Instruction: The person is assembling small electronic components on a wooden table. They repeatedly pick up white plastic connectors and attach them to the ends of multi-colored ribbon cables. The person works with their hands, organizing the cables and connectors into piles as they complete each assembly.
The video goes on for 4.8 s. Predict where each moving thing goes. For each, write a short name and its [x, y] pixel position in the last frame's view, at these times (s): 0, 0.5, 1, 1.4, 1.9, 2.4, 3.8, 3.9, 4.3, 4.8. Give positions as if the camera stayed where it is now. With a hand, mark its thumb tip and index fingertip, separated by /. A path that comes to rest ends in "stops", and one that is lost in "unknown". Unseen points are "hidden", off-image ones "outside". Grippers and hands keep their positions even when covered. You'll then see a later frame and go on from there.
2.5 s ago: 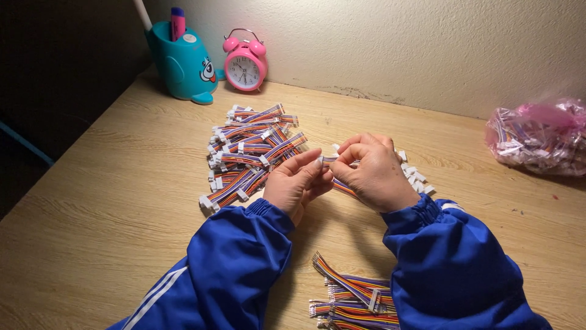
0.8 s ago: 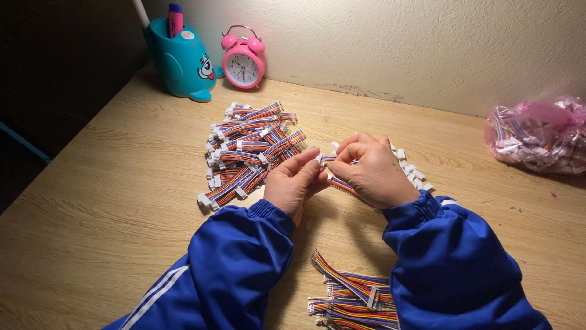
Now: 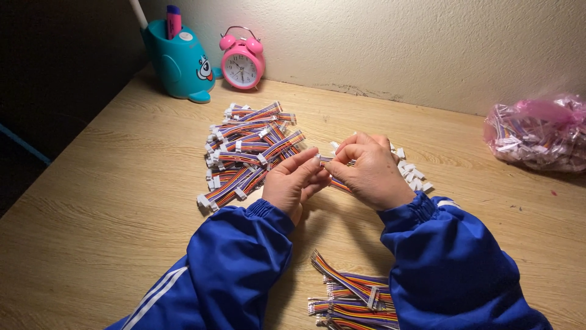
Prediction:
multi-colored ribbon cable: [328, 159] [334, 162] [339, 176] [335, 171] [337, 170] stops
white plastic connector: [318, 159] [313, 155] [324, 162] [324, 160] [326, 161] [325, 161] [328, 157] stops
left hand: [319, 161]/[315, 150] [318, 156]/[313, 145] [332, 167]/[327, 154] [328, 166]/[327, 151] [322, 163]/[324, 150] [323, 163]/[323, 152] [320, 165]/[322, 148] [319, 165]/[321, 148] [323, 164]/[326, 149] [325, 159]/[325, 150]
right hand: [330, 167]/[334, 171] [325, 171]/[329, 164] [330, 181]/[331, 181] [325, 181]/[333, 184] [329, 179]/[334, 181] [331, 181]/[334, 182] [327, 178]/[334, 181] stops

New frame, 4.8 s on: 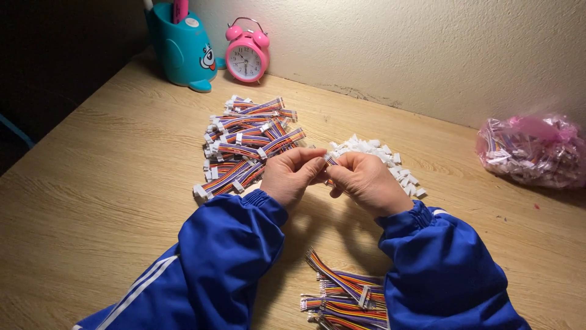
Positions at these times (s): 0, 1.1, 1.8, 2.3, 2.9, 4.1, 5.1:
multi-colored ribbon cable: [337, 167] [334, 170] [334, 170] [339, 181] [339, 178] [338, 181] [337, 173]

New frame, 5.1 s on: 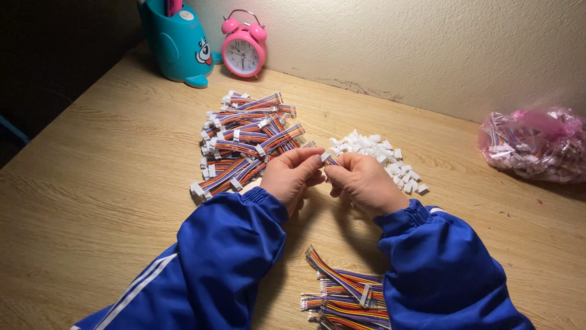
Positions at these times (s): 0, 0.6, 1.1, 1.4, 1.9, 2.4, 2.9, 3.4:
multi-colored ribbon cable: [337, 170] [337, 168] [341, 183] [339, 179] [336, 172] [336, 169] [318, 153] [317, 153]
left hand: [321, 157]/[320, 150] [323, 158]/[322, 151] [317, 157]/[322, 152] [315, 153]/[318, 148] [322, 154]/[323, 151] [324, 154]/[324, 149] [302, 132]/[305, 136] [305, 135]/[301, 136]
right hand: [322, 175]/[330, 179] [323, 174]/[327, 177] [327, 164]/[328, 174] [323, 172]/[325, 177] [320, 172]/[323, 176] [320, 170]/[324, 176] [335, 157]/[335, 165] [334, 150]/[335, 166]

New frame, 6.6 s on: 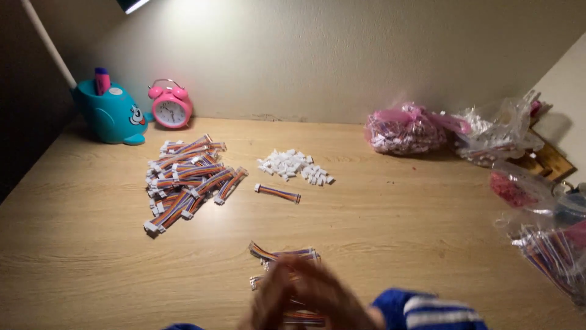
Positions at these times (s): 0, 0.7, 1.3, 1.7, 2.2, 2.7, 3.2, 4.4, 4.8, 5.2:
left hand: [271, 289]/[268, 245] [328, 226]/[336, 215] [312, 204]/[322, 204] [333, 229]/[338, 222] [317, 201]/[329, 205] [314, 196]/[328, 198] [279, 192]/[328, 194] [323, 201]/[330, 203] [357, 232]/[359, 225] [361, 270]/[364, 288]
right hand: [283, 311]/[277, 267] [291, 153]/[295, 141] [284, 160]/[282, 150] [303, 144]/[296, 138] [303, 139]/[298, 134] [302, 143]/[296, 137] [282, 156]/[279, 149] [284, 148]/[281, 145] [307, 170]/[301, 162] [308, 201]/[303, 197]

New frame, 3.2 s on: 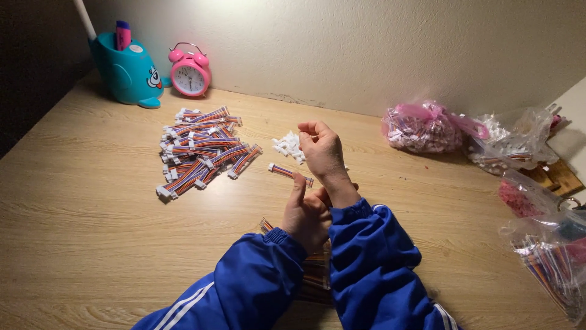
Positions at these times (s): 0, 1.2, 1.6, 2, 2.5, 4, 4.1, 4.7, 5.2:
multi-colored ribbon cable: [268, 227] [268, 227] [268, 227] [268, 227] hidden [278, 205] [278, 200] [274, 196] [273, 204]
bunch of bare-ended ribbon cables: [315, 270] [315, 270] [315, 270] [315, 270] [315, 270] [315, 270] [315, 270] [292, 257] [296, 250]
left hand: [298, 171]/[345, 179] [344, 184]/[348, 187] [374, 218]/[375, 213] [375, 255]/[374, 273] [330, 228]/[338, 223] [270, 205]/[272, 202] [274, 207]/[272, 200] [269, 202]/[275, 197] [277, 209]/[277, 205]
right hand: [302, 136]/[299, 128] [309, 126]/[305, 124] [333, 150]/[327, 142] [330, 182]/[326, 177] [318, 201]/[332, 214] [324, 194]/[318, 203] [321, 198]/[316, 197] [275, 311]/[275, 243] [286, 283]/[284, 236]

